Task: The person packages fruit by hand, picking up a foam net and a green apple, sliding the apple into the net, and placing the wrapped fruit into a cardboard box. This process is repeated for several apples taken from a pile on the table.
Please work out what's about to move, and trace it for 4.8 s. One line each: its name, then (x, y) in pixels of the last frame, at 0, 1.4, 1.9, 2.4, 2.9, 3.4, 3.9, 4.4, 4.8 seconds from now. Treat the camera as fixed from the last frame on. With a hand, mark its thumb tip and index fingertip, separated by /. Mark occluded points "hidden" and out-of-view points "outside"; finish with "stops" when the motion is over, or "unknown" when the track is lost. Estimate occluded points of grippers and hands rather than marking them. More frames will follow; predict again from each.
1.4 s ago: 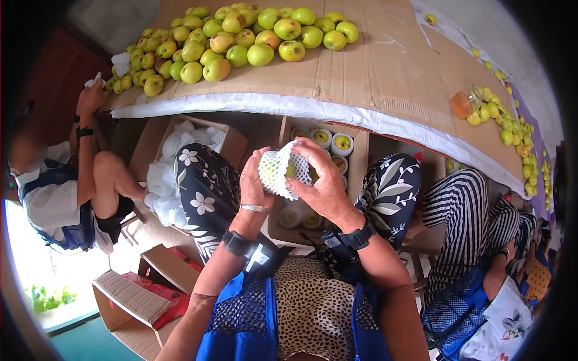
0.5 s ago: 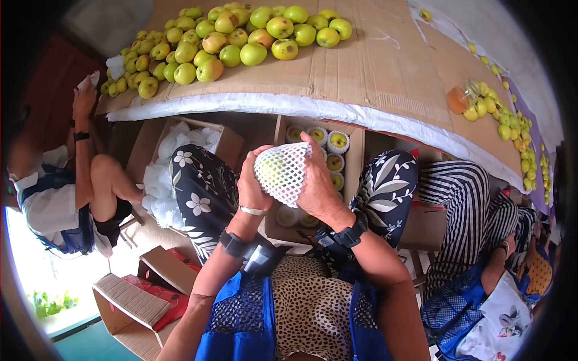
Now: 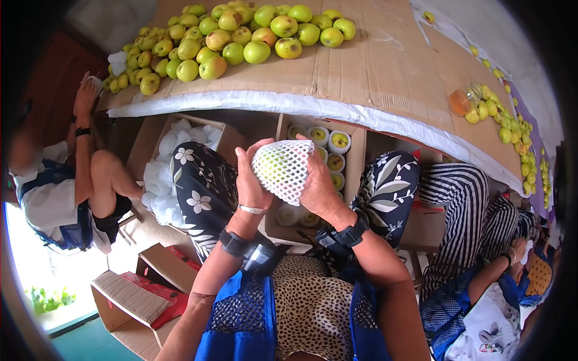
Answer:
green apple: (275, 166) (280, 180) (264, 166) (260, 170) (265, 171) (250, 163) (281, 171) (280, 174) (271, 168)
white foam net: (282, 169) (279, 178) (264, 171) (260, 173) (267, 174) (250, 170) (277, 173) (279, 175) (271, 168)
left hand: (237, 149)/(267, 139) (257, 157)/(277, 151) (240, 155)/(262, 147) (236, 156)/(265, 148) (242, 156)/(258, 154) (225, 156)/(244, 144) (252, 155)/(278, 150) (275, 168)/(283, 155) (263, 166)/(270, 153)
right hand: (281, 182)/(292, 148) (289, 169)/(291, 150) (294, 176)/(294, 167) (292, 179)/(294, 168) (281, 190)/(282, 167) (271, 198)/(279, 188) (269, 193)/(292, 137) (276, 197)/(284, 140) (290, 164)/(286, 157)

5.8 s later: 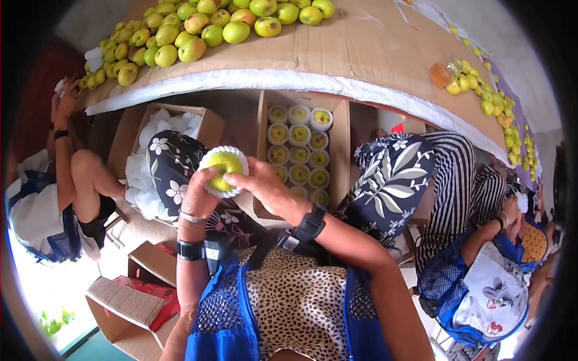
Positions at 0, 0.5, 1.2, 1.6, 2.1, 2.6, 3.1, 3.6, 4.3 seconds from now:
green apple: (224, 171) (257, 168) (326, 144) (323, 137) stops
white foam net: (224, 171) (257, 168) (326, 144) (323, 137) stops
left hand: (210, 169)/(222, 158) (243, 162)/(253, 153) (197, 129)/(186, 116) (186, 132)/(183, 122) (189, 129)/(188, 121) (193, 128)/(192, 120) (195, 126)/(195, 118) (194, 126)/(195, 118) outside/(419, 341)
right hand: (227, 176)/(228, 164) (261, 169)/(252, 161) (326, 143)/(322, 152) (323, 139)/(322, 142) (321, 141)/(321, 141) (320, 145)/(320, 146) (321, 144)/(320, 144) (321, 144)/(320, 145) (259, 215)/(259, 215)

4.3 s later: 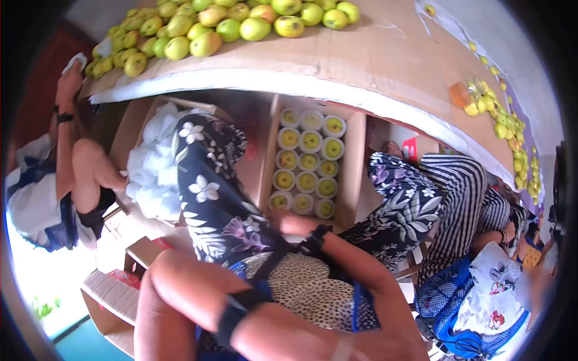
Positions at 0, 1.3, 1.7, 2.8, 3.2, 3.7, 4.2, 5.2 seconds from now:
white foam net: hidden hidden hidden hidden (147, 147) (219, 177) (278, 185) (288, 180)
left hand: outside outside outside (161, 165)/(161, 152) (149, 151)/(147, 147) (197, 190)/(208, 158) (263, 180)/(261, 157) (257, 163)/(267, 163)
right hand: (265, 225)/(265, 223) (270, 217)/(268, 215) (272, 213)/(267, 213) (278, 211)/(275, 213) (276, 210)/(274, 210) (274, 162)/(261, 153) (294, 179)/(282, 174) (324, 164)/(296, 166)

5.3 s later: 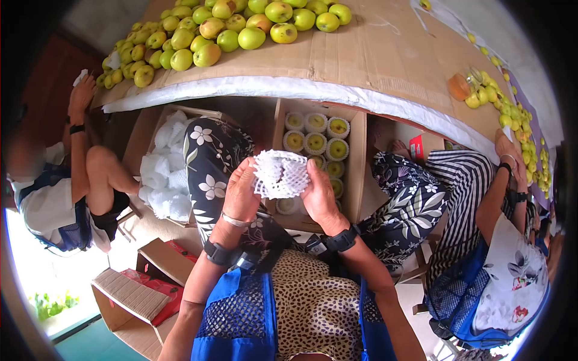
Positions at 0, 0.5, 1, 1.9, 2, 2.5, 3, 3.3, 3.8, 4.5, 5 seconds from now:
white foam net: (281, 174) (273, 161) (283, 165) (276, 143) (289, 152) (296, 162) (291, 197) (273, 173) (250, 156) (190, 142) (203, 141)
left hand: (252, 163)/(260, 158) (263, 170)/(258, 152) (248, 161)/(241, 147) (252, 163)/(255, 155) (265, 172)/(271, 165) (271, 178)/(273, 170) (292, 187)/(287, 164) (263, 164)/(248, 158) (242, 160)/(226, 142) (168, 144)/(168, 133) (220, 166)/(196, 128)
right hand: (314, 160)/(292, 166) (282, 186)/(293, 164) (308, 162)/(309, 156) (292, 184)/(298, 145) (287, 173)/(289, 145) (321, 144)/(323, 138) (288, 179)/(288, 154) (286, 161)/(287, 147) (263, 130)/(259, 128) (277, 17)/outside (268, 19)/outside

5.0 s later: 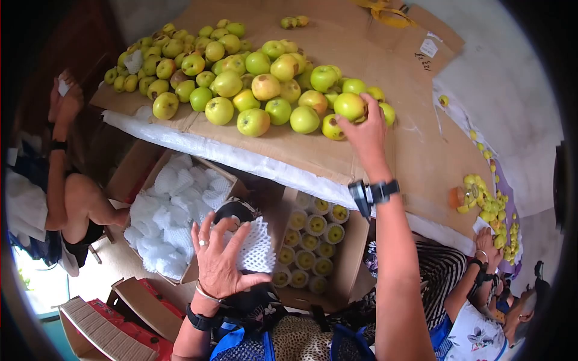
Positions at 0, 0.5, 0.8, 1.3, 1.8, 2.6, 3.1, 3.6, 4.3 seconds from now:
white foam net: (254, 246) (267, 257) (320, 263) (327, 301) (324, 302) (313, 269) (315, 274) (308, 269) (312, 273)
green apple: (350, 106) (379, 232) (372, 263) (366, 300) (345, 297) (330, 275) (340, 258) (333, 261) (317, 270)
left hand: (271, 277)/(246, 228) (274, 259)/(277, 244) (326, 278)/(325, 258) (320, 315)/(321, 289) (323, 318)/(323, 280) (303, 271)/(304, 265) (304, 269)/(301, 266) (302, 265)/(297, 259) (305, 266)/(303, 261)
right hand: (341, 117)/(362, 95) (375, 253)/(410, 223) (377, 288)/(391, 253) (388, 309)/(363, 289) (366, 301)/(343, 285) (337, 282)/(332, 268) (355, 261)/(346, 260) (346, 267)/(334, 255) (328, 275)/(319, 264)

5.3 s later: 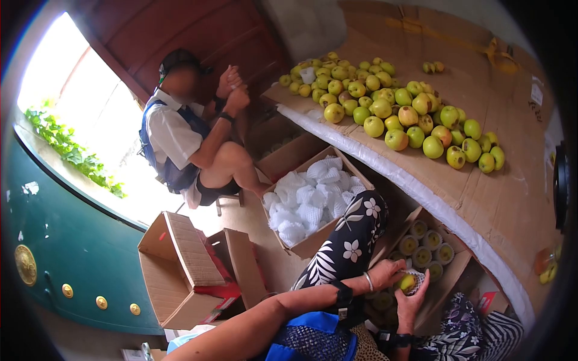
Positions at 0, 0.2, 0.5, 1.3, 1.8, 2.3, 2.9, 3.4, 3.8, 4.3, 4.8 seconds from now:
white foam net: (415, 282) (412, 279) (414, 270) (408, 270) (409, 270) (409, 268) (412, 261) (415, 270) (416, 271) (405, 278) (400, 286)
green apple: (409, 282) (408, 284) (413, 273) (405, 272) (406, 272) (403, 269) (409, 265) (411, 273) (412, 274) (404, 272) (399, 279)
left hand: (402, 275)/(403, 269) (402, 280)/(404, 273) (403, 280)/(404, 274) (406, 278)/(406, 255) (403, 280)/(411, 253) (399, 278)/(405, 251) (402, 271)/(408, 251) (401, 280)/(411, 262) (401, 281)/(406, 275) (406, 262)/(410, 254) (405, 261)/(411, 263)
right hand: (399, 287)/(423, 272) (394, 287)/(417, 273) (405, 281)/(425, 267) (407, 283)/(417, 269) (416, 281)/(419, 272) (405, 281)/(408, 279) (404, 277)/(417, 264) (412, 281)/(417, 268) (414, 286)/(419, 272) (414, 277)/(414, 267) (400, 283)/(405, 272)

